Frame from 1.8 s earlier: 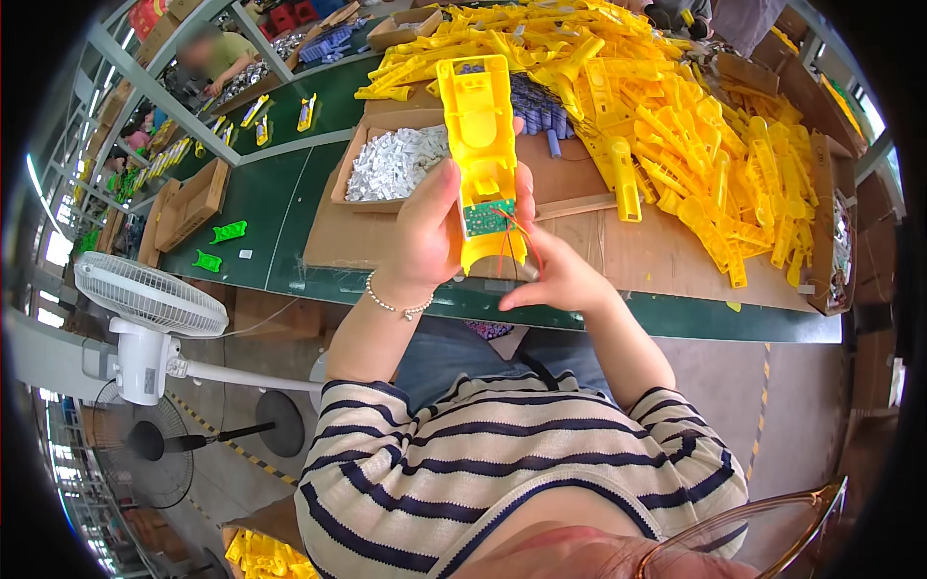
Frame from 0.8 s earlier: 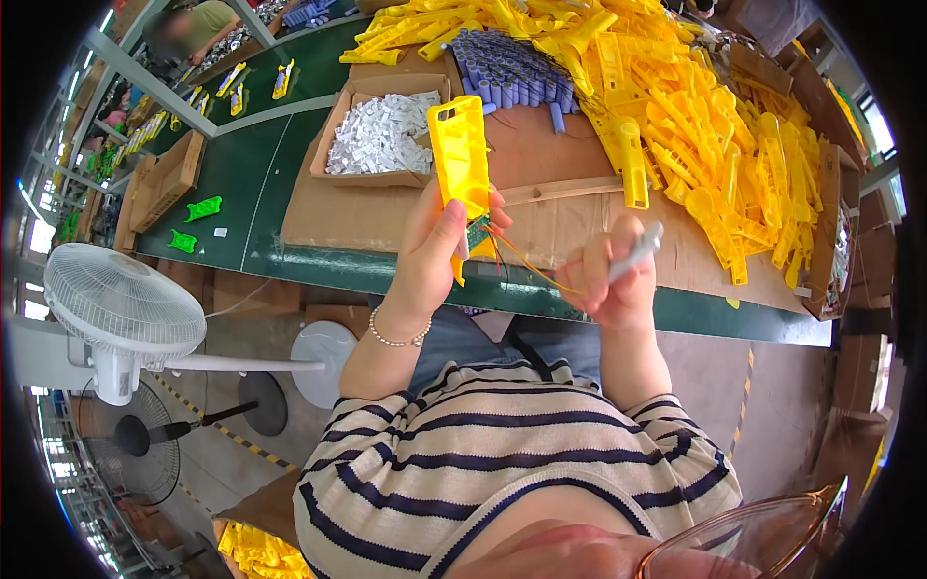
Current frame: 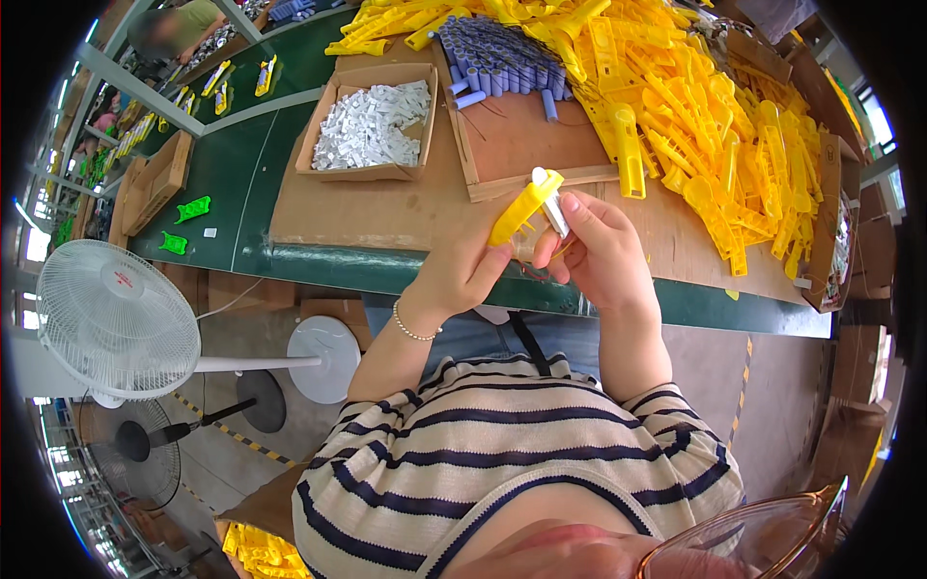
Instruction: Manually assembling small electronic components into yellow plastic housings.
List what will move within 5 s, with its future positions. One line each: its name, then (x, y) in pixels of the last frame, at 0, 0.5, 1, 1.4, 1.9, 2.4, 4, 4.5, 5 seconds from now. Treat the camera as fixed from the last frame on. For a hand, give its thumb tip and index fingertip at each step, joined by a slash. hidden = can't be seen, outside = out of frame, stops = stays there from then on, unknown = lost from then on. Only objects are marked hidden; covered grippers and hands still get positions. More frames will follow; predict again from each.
yellow plastic housing with circuit board: (521, 211) (536, 229) (532, 246) (501, 204) (480, 194) (485, 188) (478, 220) (497, 211) (502, 217)
blue cylindrical battery: (549, 104) (549, 104) (549, 104) (549, 104) (549, 104) (549, 104) (553, 106) (512, 209) (517, 207)
left hand: (508, 244)/(519, 200) (517, 266)/(534, 230) (511, 244)/(547, 260) (483, 225)/(511, 213) (471, 216)/(494, 197) (475, 217)/(499, 199) (477, 233)/(491, 221) (498, 221)/(508, 209) (508, 241)/(511, 220)
right hand: (572, 190)/(543, 210) (563, 210)/(577, 187) (553, 184)/(536, 178) (521, 231)/(523, 217) (509, 237)/(501, 240) (498, 244)/(497, 238) (543, 108)/(563, 110) (530, 234)/(514, 207) (522, 217)/(528, 201)

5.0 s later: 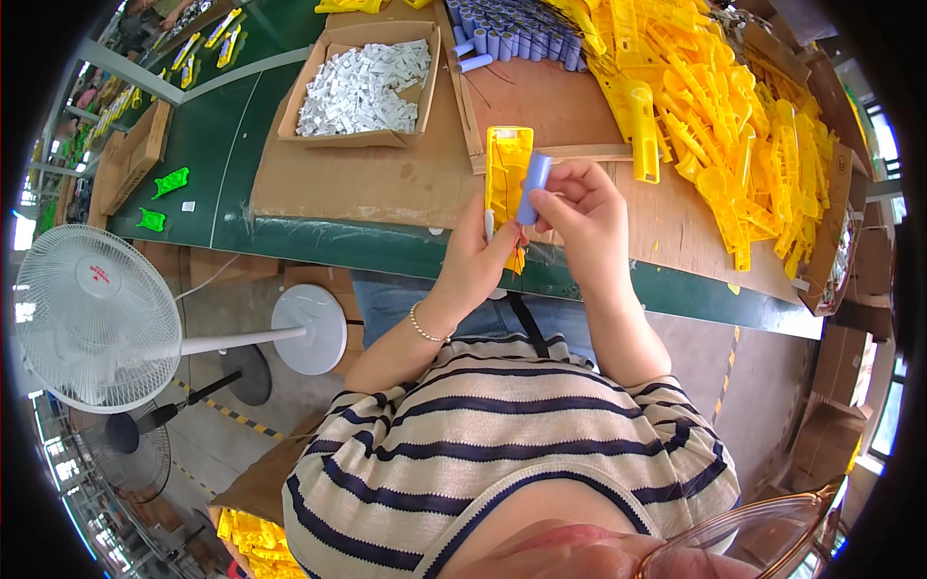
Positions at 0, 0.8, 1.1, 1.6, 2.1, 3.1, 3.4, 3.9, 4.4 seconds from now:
yellow plastic housing with circuit board: (507, 193) (511, 194) (511, 199) (476, 210) (379, 230) (378, 195) (447, 186) (488, 217) (491, 226)
blue cylindrical battery: (533, 188) (524, 190) (515, 187) (467, 191) (356, 224) (359, 198) (435, 197) (489, 212) (493, 212)
small white plastic piece: hidden hidden hidden hidden (414, 68) (438, 135) (469, 160) (488, 164) (493, 168)
left hand: (513, 219)/(517, 196) (521, 230)/(519, 196) (516, 230)/(517, 194) (472, 212)/(492, 206) (383, 234)/(388, 208) (396, 215)/(384, 195) (465, 215)/(445, 183) (504, 233)/(495, 215) (505, 233)/(505, 220)
right hand: (533, 196)/(539, 179) (523, 197)/(535, 160) (510, 189)/(503, 171) (473, 199)/(466, 184) (419, 65)/(414, 65) (440, 135)/(428, 129) (485, 164)/(475, 155) (508, 171)/(526, 160) (504, 178)/(515, 167)

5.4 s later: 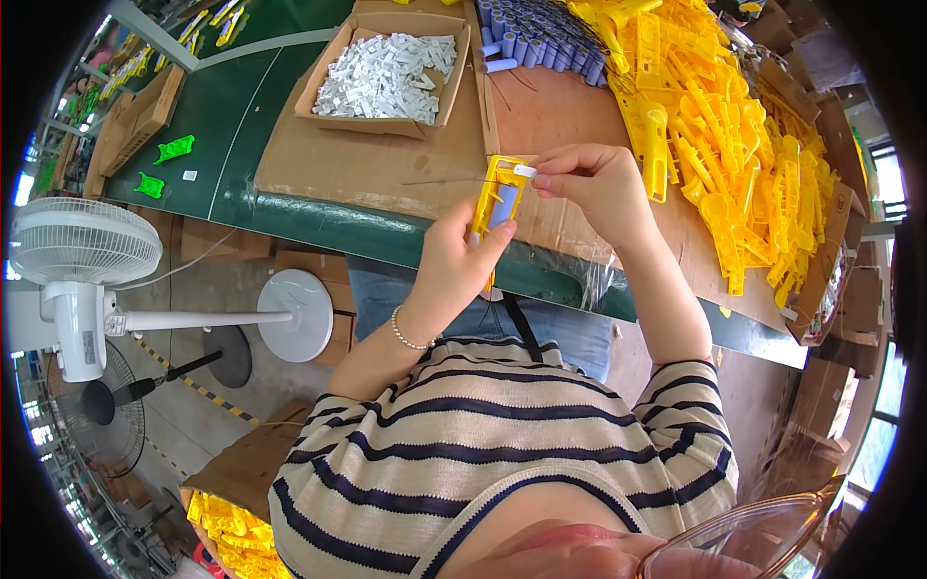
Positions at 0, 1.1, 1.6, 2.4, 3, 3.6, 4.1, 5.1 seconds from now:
yellow plastic housing with circuit board: (500, 211) (503, 215) (460, 218) (303, 2) (288, 5) stops
yellow plastic housing with circuit board: hidden hidden hidden hidden outside (577, 39) (545, 23) (495, 128)
blue cylindrical battery: (503, 207) (509, 208) (502, 204) (303, 8) (285, 8) stops
small white plastic piece: (524, 171) (507, 164) hidden hidden hidden hidden hidden hidden
left hand: (511, 227)/(500, 221) (517, 228)/(505, 217) (382, 172)/(495, 184) (306, 8)/(310, 17) (290, 4)/(272, 6) (594, 4)/(622, 6) (550, 21)/outside (485, 125)/(517, 95)
right hand: (543, 184)/(539, 175) (525, 162)/(535, 151) (545, 197)/(523, 167) (617, 10)/(619, 5) outside (620, 66)/(538, 53) (547, 243)/(528, 214) (594, 308)/(589, 259)

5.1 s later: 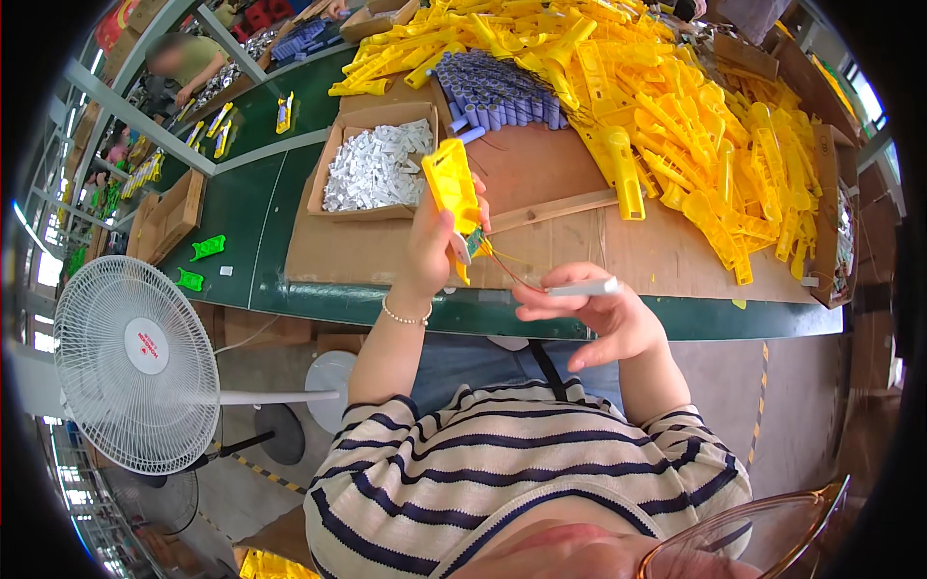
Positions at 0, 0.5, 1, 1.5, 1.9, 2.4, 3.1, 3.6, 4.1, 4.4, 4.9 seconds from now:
yellow plastic housing with circuit board: (456, 203) (517, 237) (543, 269) (542, 279) (521, 244) (514, 250) (482, 238) (478, 256) (489, 244) (507, 246) (503, 268)
blue cylindrical battery: hidden hidden hidden hidden hidden hidden hidden (554, 121) (527, 239) (516, 249) (504, 252)
left hand: (444, 203)/(470, 169) (497, 256)/(517, 223) (527, 290)/(543, 269) (523, 272)/(558, 289) (503, 259)/(526, 251) (499, 266)/(522, 252) (494, 264)/(494, 236) (487, 278)/(491, 251) (496, 265)/(496, 239) (516, 276)/(514, 248) (498, 283)/(512, 250)
right hand: (564, 331)/(549, 291) (575, 270)/(568, 301) (562, 235)/(588, 209) (568, 214)/(550, 215) (528, 269)/(538, 254) (535, 264)/(538, 263) (507, 290)/(512, 285) (551, 120)/(563, 124) (525, 247)/(527, 244) (515, 261)/(519, 259) (496, 250)/(486, 247)

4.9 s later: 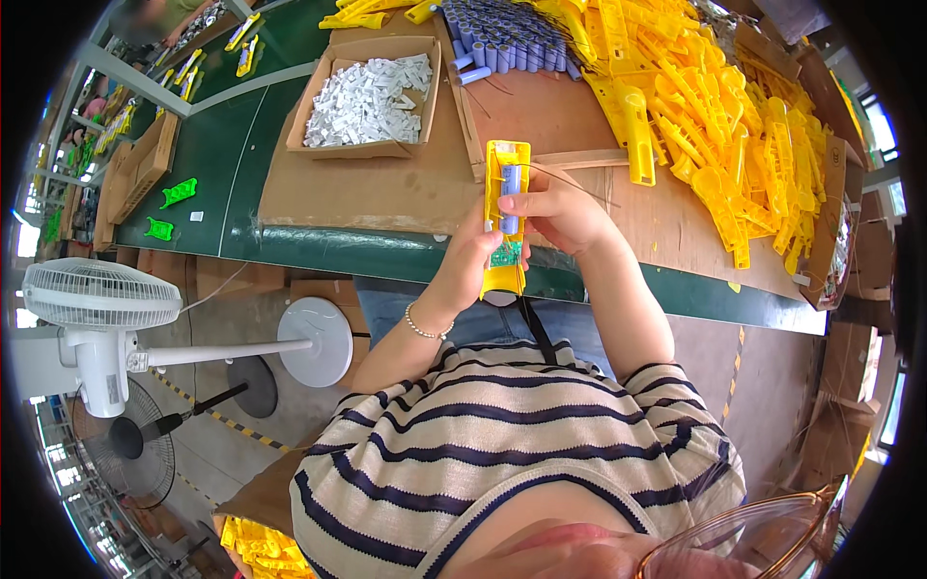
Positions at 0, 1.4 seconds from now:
yellow plastic housing with circuit board: (505, 217) (487, 185)
blue cylindrical battery: (510, 200) (530, 223)
right hand: (503, 198)/(488, 192) (509, 232)/(514, 218)

